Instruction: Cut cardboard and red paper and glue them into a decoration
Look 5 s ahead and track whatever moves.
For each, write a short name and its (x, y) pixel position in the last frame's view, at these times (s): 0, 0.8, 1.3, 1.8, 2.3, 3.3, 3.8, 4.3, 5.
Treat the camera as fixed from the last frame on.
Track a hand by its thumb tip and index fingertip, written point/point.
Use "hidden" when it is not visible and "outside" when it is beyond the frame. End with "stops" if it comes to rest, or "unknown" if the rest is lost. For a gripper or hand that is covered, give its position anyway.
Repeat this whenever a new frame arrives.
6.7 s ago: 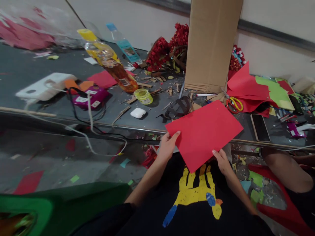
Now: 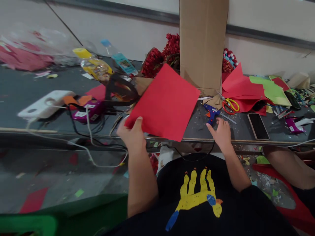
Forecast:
red paper sheet: (165, 105) (187, 91) (202, 125) (209, 127) (181, 122) (163, 102) (160, 103) (163, 102) (165, 98)
blue hot glue gun: (212, 114) (234, 110) (257, 112) (251, 117) (246, 119) (210, 112) (212, 112) (210, 113) (208, 114)
black curled craft piece: (121, 90) (124, 78) (191, 103) stops
small brown cardboard piece: (142, 85) (152, 73) (197, 113) stops
left hand: (142, 117)/(138, 116) (155, 116)/(150, 113) (179, 119)/(177, 117) (186, 121)/(184, 121) (151, 127)/(147, 126) (160, 104)/(161, 101) (174, 102)/(176, 101) (181, 108)/(181, 107) (182, 109)/(181, 110)
right hand: (208, 123)/(215, 120) (234, 116)/(236, 116) (247, 120)/(249, 118) (239, 123)/(246, 121) (233, 123)/(243, 123) (208, 119)/(213, 110) (208, 119)/(213, 115) (208, 120)/(213, 115) (209, 121)/(213, 115)

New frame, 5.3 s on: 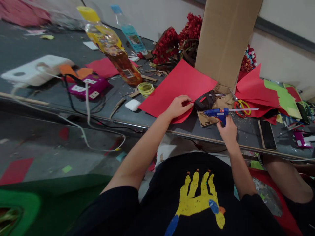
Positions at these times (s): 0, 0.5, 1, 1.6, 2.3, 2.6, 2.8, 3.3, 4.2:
blue hot glue gun: (218, 115) (218, 115) (225, 112) (224, 112) (226, 115) (229, 115) (230, 114) (227, 110) (232, 119)
right hand: (219, 122)/(223, 115) (221, 122)/(223, 115) (226, 120)/(229, 112) (225, 121)/(228, 113) (228, 122)/(229, 115) (230, 123)/(233, 116) (225, 122)/(234, 114) (227, 119)/(230, 111) (232, 127)/(236, 121)

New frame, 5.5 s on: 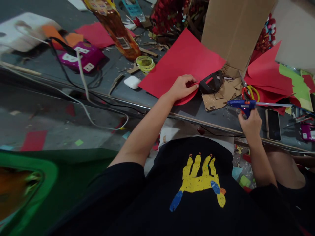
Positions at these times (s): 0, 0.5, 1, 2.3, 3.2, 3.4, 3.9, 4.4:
red paper sheet: (181, 66) (181, 64) (181, 64) (181, 64) (181, 65) (182, 65) (181, 67) (181, 58)
blue hot glue gun: (243, 105) (239, 94) (242, 100) (246, 103) (241, 107) (245, 104) (259, 88) (251, 82)
left hand: (197, 85)/(196, 86) (197, 85)/(196, 86) (198, 85)/(196, 85) (198, 85)/(196, 85) (197, 85)/(195, 86) (197, 86)/(195, 86) (195, 82)/(193, 83) (188, 66)/(185, 68)
right hand: (240, 112)/(248, 106) (237, 104)/(243, 95) (243, 110)/(247, 101) (239, 111)/(251, 103) (242, 114)/(246, 107) (245, 112)/(251, 105) (252, 93)/(259, 92) (248, 87)/(251, 85)

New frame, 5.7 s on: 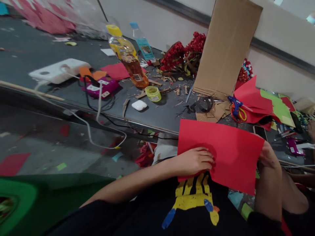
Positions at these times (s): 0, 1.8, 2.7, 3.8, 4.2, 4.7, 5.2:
red paper sheet: (220, 154) (225, 133) (220, 133) stops
left hand: (209, 168)/(212, 171) (216, 137)/(215, 137) (211, 133)/(208, 120) (190, 115)/(179, 101) (189, 114)/(186, 105) (190, 115)/(190, 112) (186, 115)/(188, 114)
right hand: (257, 146)/(246, 137) (240, 115)/(240, 117) (231, 118)/(230, 113) (208, 125)/(210, 115) (210, 125)/(210, 128) (211, 125)/(212, 130) (213, 122)/(217, 132)

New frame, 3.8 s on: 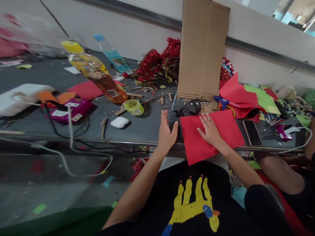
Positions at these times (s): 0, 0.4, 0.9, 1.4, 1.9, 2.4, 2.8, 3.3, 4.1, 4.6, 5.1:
left hand: (177, 122)/(163, 109) (176, 122)/(171, 112) (177, 122)/(177, 118) (174, 122)/(176, 121) (175, 123)/(178, 122) (178, 124)/(180, 128) (174, 122)/(177, 126) (182, 126)/(185, 125) (202, 139)/(202, 127) (206, 141)/(209, 131) (208, 148)/(211, 142)
right hand: (198, 129)/(198, 117) (201, 128)/(202, 130) (201, 127)/(204, 132) (203, 125)/(209, 133) (207, 123)/(212, 131) (205, 122)/(208, 130) (205, 122)/(210, 130) (204, 123)/(207, 129) (211, 118)/(206, 125) (225, 114)/(213, 112) (218, 116)/(213, 113)

